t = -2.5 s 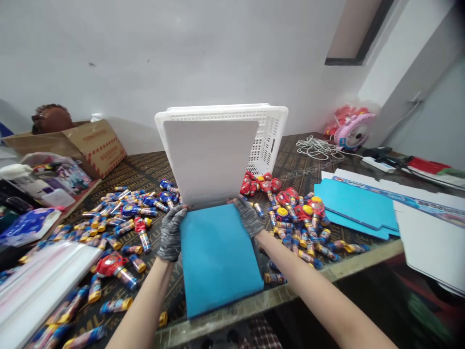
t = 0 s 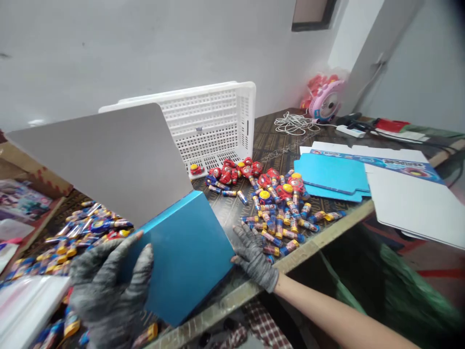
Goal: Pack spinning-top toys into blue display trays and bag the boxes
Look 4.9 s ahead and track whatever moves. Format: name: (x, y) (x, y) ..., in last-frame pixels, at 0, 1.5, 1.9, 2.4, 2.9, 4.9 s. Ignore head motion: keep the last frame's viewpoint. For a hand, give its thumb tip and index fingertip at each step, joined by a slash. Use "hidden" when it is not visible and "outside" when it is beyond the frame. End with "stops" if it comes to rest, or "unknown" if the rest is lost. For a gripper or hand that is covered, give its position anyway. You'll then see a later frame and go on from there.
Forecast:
blue cardboard insert tray: hidden (197, 264) (206, 249) (198, 239) stops
display box with printed lid: (149, 213) (192, 195) stops
red spinning-top toy: (86, 293) (86, 293) (101, 286) (115, 279) (129, 227) (193, 219)
red spinning-top toy: (117, 242) (117, 242) (117, 242) (116, 239) (210, 181) (203, 212)
right hand: (229, 259)/(229, 254) (215, 234)/(207, 225) (211, 223)/(208, 221) (100, 252)/(107, 229) (193, 194)/(195, 176) (199, 224)/(189, 207)

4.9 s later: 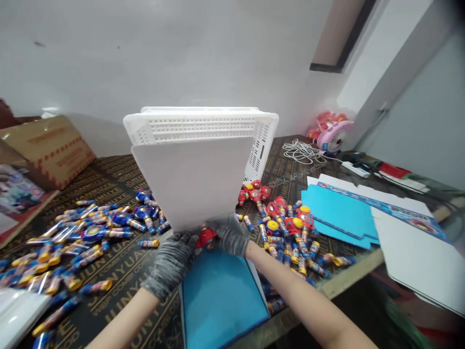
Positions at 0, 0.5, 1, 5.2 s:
red spinning-top toy: (196, 242) (183, 248) stops
red spinning-top toy: hidden hidden (149, 232) (210, 266)
red spinning-top toy: hidden (276, 204) (256, 203) (224, 239)
right hand: (205, 251)/(196, 231) (266, 216)/(266, 203) (252, 213)/(253, 196) (258, 198)/(262, 199)

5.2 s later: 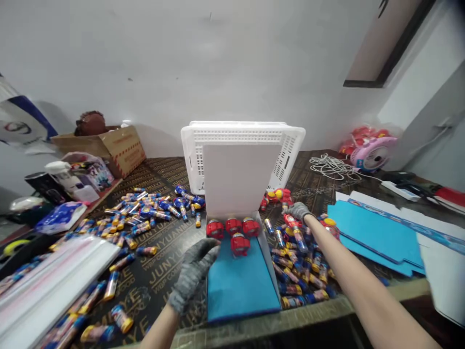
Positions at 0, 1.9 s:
left hand: (221, 251)/(221, 247) (178, 280)/(175, 268)
right hand: (282, 203)/(286, 205) (237, 274)/(240, 252)

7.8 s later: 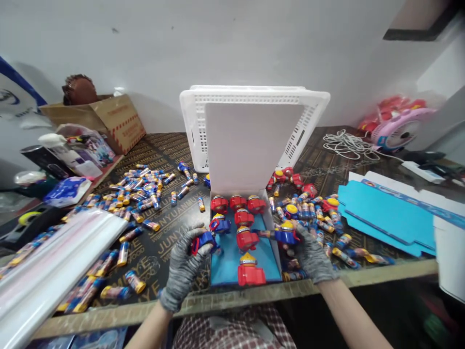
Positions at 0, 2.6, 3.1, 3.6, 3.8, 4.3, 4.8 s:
blue spinning-top toy: (205, 242) (221, 244) stops
blue spinning-top toy: (286, 235) (271, 212) (261, 215) stops
blue spinning-top toy: hidden hidden hidden (197, 195) (166, 208) (226, 328) (291, 251)
blue spinning-top toy: hidden (151, 183) (151, 183) (151, 208) (151, 225) (166, 252) (183, 285)
right hand: (294, 229)/(289, 229) (269, 212)/(267, 203) (269, 225)/(256, 212) (262, 224)/(260, 203) (247, 242)/(244, 224) (222, 336)/(220, 286) (288, 247)/(287, 231)

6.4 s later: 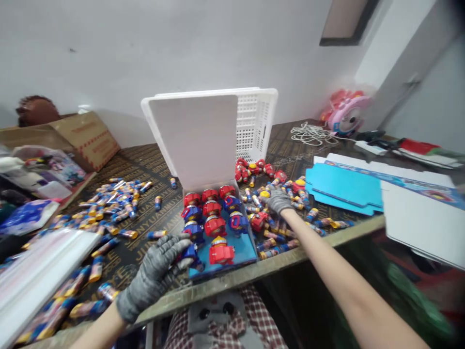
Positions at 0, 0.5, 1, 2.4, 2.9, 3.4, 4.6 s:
display box with printed lid: (209, 188) (209, 188) (209, 188) (209, 188) (216, 221) (220, 228) (221, 224)
blue spinning-top toy: (189, 255) (199, 256) (186, 252) (194, 255) stops
blue spinning-top toy: (265, 197) (276, 188) (259, 233) hidden (243, 245) stops
left hand: (187, 268)/(196, 252) (202, 253)/(201, 242) (239, 238)/(242, 227) (205, 261)/(206, 259) (151, 157)/(181, 185) (171, 231)/(184, 225) (238, 251)/(238, 237)
right hand: (261, 197)/(268, 189) (276, 183)/(273, 185) (286, 211)/(252, 216) (215, 257)/(207, 235) unknown

